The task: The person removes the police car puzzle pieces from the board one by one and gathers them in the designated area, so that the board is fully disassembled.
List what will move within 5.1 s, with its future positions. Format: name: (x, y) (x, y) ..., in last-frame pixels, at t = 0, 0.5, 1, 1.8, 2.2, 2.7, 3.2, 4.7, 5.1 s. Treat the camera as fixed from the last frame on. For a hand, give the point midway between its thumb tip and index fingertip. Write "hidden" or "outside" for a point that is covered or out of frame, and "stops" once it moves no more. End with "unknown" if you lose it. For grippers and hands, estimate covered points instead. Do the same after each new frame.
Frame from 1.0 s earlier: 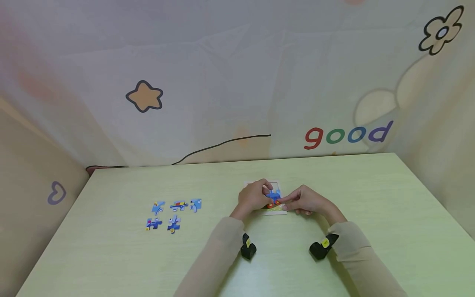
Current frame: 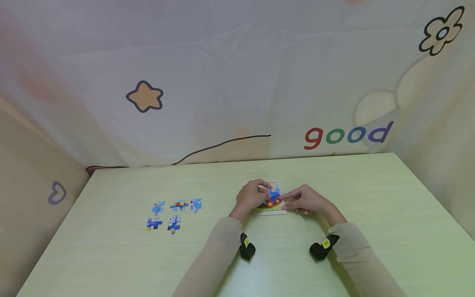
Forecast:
blue puzzle piece with car end and sky: (274, 194) (274, 195) (274, 195) (214, 200) (195, 217) (194, 221) stops
left hand: (271, 189) (271, 190) (273, 190) (216, 196) (199, 211) (197, 215) (198, 212) (259, 201) (259, 201)

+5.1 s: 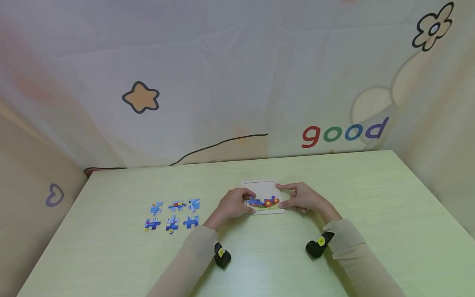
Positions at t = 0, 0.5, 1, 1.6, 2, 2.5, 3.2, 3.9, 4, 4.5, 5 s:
blue and yellow corner puzzle piece: (252, 203) (253, 203) (253, 203) (252, 204) (249, 203) (218, 209) (151, 232) (145, 243) stops
left hand: (257, 200) (258, 199) (258, 199) (257, 199) (254, 198) (222, 199) (160, 225) (155, 236) (155, 236) (157, 232) (199, 213)

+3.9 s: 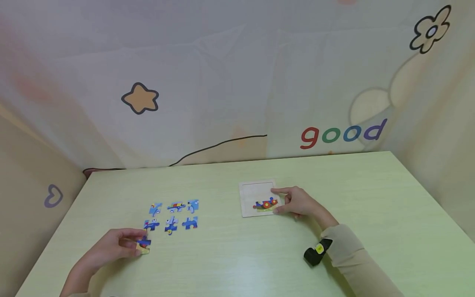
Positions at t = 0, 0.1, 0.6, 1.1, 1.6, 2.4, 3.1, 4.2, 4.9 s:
puzzle piece with red wheel and green edge: (262, 206) (262, 206) (262, 206) (262, 206) (262, 206) (262, 204) (263, 204) (221, 207) (174, 237)
left hand: (154, 237) (154, 237) (156, 233) (198, 214) (246, 204) (264, 201) (264, 200) (225, 206) (180, 230)

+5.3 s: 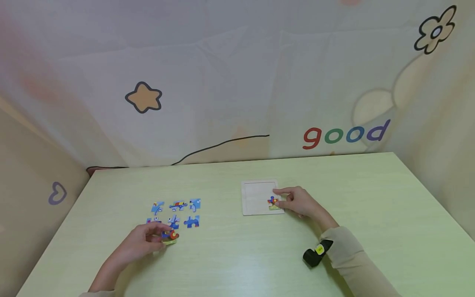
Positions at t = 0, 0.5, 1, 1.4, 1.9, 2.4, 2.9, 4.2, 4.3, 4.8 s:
corner puzzle piece with red wheel and blue tab: (273, 203) (273, 203) (273, 203) (274, 203) (274, 203) (274, 203) (274, 203) (271, 201) (266, 201) (224, 207)
left hand: (178, 231) (174, 234) (176, 237) (181, 231) (223, 209) (269, 198) (276, 198) (271, 196) (267, 195) (229, 198)

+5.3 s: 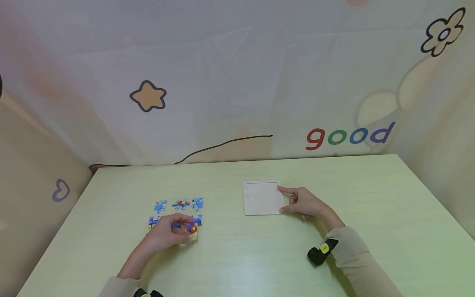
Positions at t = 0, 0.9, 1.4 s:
left hand: (199, 224) (202, 234) (202, 234)

